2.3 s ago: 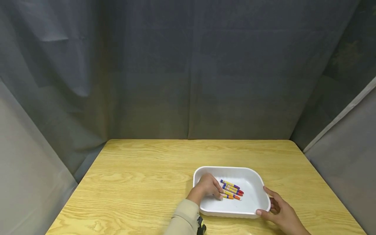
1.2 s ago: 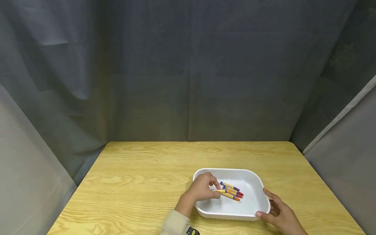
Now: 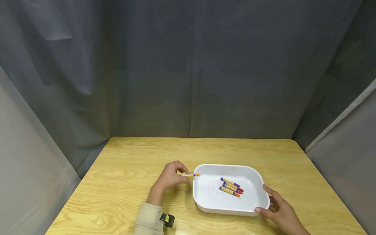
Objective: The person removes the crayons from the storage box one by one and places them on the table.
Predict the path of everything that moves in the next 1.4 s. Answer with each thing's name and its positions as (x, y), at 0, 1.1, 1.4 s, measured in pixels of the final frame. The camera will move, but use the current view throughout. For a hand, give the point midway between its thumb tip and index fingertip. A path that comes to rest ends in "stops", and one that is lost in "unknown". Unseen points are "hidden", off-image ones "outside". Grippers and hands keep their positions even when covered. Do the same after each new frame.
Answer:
light orange crayon: (189, 175) (178, 171) (177, 172)
left hand: (194, 176) (183, 171) (183, 171)

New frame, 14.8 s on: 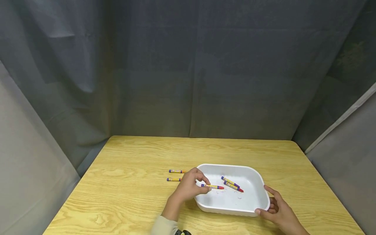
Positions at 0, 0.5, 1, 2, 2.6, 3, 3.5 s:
red crayon: (213, 187) (198, 187) (187, 189) (175, 187) stops
left hand: (214, 186) (200, 186) (190, 188) (179, 186) (179, 185) (180, 183) (189, 177)

